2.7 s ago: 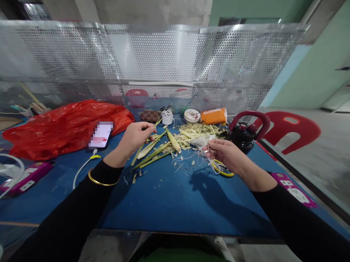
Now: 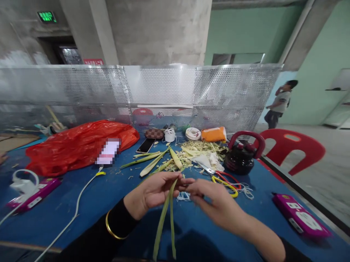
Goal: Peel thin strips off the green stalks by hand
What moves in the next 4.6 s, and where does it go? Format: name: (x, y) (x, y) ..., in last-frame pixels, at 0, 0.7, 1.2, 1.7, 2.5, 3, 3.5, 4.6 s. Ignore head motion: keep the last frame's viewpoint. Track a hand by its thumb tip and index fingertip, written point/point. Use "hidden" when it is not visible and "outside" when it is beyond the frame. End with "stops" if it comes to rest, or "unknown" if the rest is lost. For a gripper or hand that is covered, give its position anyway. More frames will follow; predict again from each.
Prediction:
bunch of thin green stalk strips: (168, 206) (154, 237) (138, 218) (116, 205) (107, 200) (110, 201) (116, 199) (124, 203)
scissors with red and yellow handles: (221, 180) (221, 180) (221, 180) (221, 180) (217, 179) hidden hidden (176, 215)
left hand: (184, 175)/(183, 178) (176, 203)/(175, 209) (161, 185)/(157, 191) (138, 176)/(133, 183) (131, 176)/(125, 182) (135, 173)/(130, 181) (143, 172)/(137, 180) (149, 179)/(143, 187)
right hand: (193, 195)/(187, 196) (183, 228)/(175, 229) (184, 247)/(175, 247) (236, 184)/(236, 187) (231, 185)/(223, 175) unknown

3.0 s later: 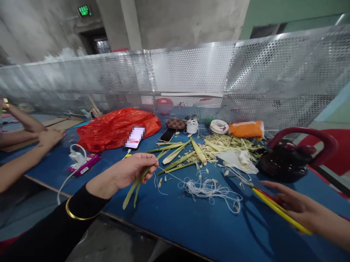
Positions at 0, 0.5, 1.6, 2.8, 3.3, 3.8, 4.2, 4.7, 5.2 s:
bunch of thin green stalk strips: (139, 181) (145, 181) (152, 186) (135, 179) (148, 172) (180, 166) (182, 165) (183, 167) (190, 170)
tangle of white string: (207, 190) (207, 190) (207, 190) (192, 189) (214, 182) (240, 174) (264, 167) stops
scissors with red and yellow handles: hidden hidden (206, 211) (246, 178) stops
left hand: (161, 160)/(156, 166) (169, 160)/(162, 166) (175, 167)/(168, 174) (155, 159)/(150, 166) (169, 154)/(165, 160) (202, 144)/(198, 150) (199, 144)/(197, 151) (200, 149)/(200, 153) (206, 154)/(205, 160)

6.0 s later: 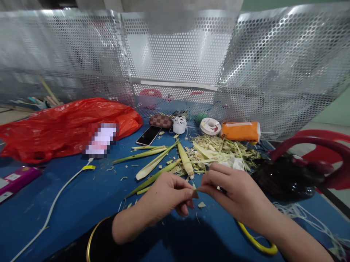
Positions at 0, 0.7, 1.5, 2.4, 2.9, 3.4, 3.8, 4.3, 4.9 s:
bunch of thin green stalk strips: (192, 194) (188, 174) (192, 186) (189, 172) (189, 179) (199, 193) (193, 174) (189, 174) (204, 205)
left hand: (198, 194)/(195, 204) (188, 171)/(187, 180) (189, 184)/(193, 189) (186, 172)/(191, 175) (187, 174)/(191, 177) (190, 191)/(194, 198) (188, 175)/(190, 181) (184, 173)/(190, 174) (197, 200)/(201, 210)
right hand: (202, 185)/(206, 192) (195, 178)/(194, 188) (201, 185)/(198, 194) (194, 192)/(188, 198) (193, 199)/(187, 209) (203, 175)/(205, 188) (193, 178)/(196, 189) (195, 192)/(191, 201) (199, 175)/(202, 186)

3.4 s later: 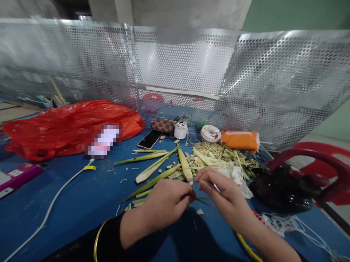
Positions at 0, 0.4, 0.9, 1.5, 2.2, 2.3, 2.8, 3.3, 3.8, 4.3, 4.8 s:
bunch of thin green stalk strips: (198, 199) (193, 179) (189, 179) (203, 211) (188, 180) (187, 181) (159, 221) (166, 217) (167, 220) (168, 224) (165, 224)
left hand: (189, 197)/(193, 204) (188, 180)/(190, 186) (185, 178)/(190, 179) (196, 206)/(200, 216) (186, 176)/(188, 179) (187, 178)/(188, 181) (191, 181)/(189, 184) (188, 179)/(188, 178) (188, 180)/(187, 181) (189, 182)/(190, 181) (187, 184)/(184, 181)
right hand: (203, 181)/(204, 194) (193, 184)/(195, 195) (194, 197)/(190, 206) (199, 180)/(202, 192) (192, 199)/(189, 206) (195, 201)/(189, 206) (194, 187)/(193, 197) (188, 189)/(183, 186) (188, 188)/(190, 197) (184, 195)/(182, 197) (193, 187)/(197, 195)

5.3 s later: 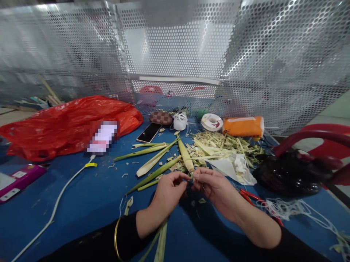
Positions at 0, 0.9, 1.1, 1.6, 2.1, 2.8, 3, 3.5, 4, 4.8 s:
bunch of thin green stalk strips: (164, 229) (164, 223) (165, 224) (165, 222) (167, 226) (168, 228) (167, 228) (166, 229) (166, 225) (166, 224)
left hand: (189, 184)/(190, 181) (183, 184)/(184, 186) (181, 188)/(183, 190) (184, 183)/(181, 186) (185, 191)/(184, 193) (187, 192)/(184, 194) (186, 191)/(183, 191) (185, 187)/(181, 187) (185, 190)/(182, 188) (181, 183)/(186, 179)
right hand: (194, 176)/(197, 181) (188, 184)/(186, 191) (188, 185)/(185, 192) (189, 186)/(187, 195) (186, 180)/(193, 190) (190, 188)/(188, 187) (187, 196)/(189, 199) (186, 198)/(188, 202) (189, 186)/(186, 185) (185, 187)/(182, 184)

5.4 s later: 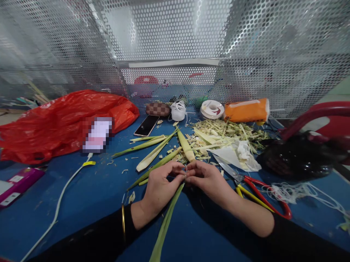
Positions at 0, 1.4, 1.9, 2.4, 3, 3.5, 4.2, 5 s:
left hand: (184, 175)/(185, 170) (182, 177)/(188, 173) (175, 175)/(182, 177) (174, 174)/(176, 178) (174, 174)/(174, 179) (178, 174)/(175, 179) (182, 172)/(177, 178) (177, 173)/(175, 179)
right hand: (185, 179)/(187, 173) (193, 177)/(188, 172) (200, 181)/(190, 184) (200, 183)/(197, 187) (194, 182)/(194, 185) (189, 183)/(189, 185) (186, 182)/(186, 180) (182, 180)/(180, 177)

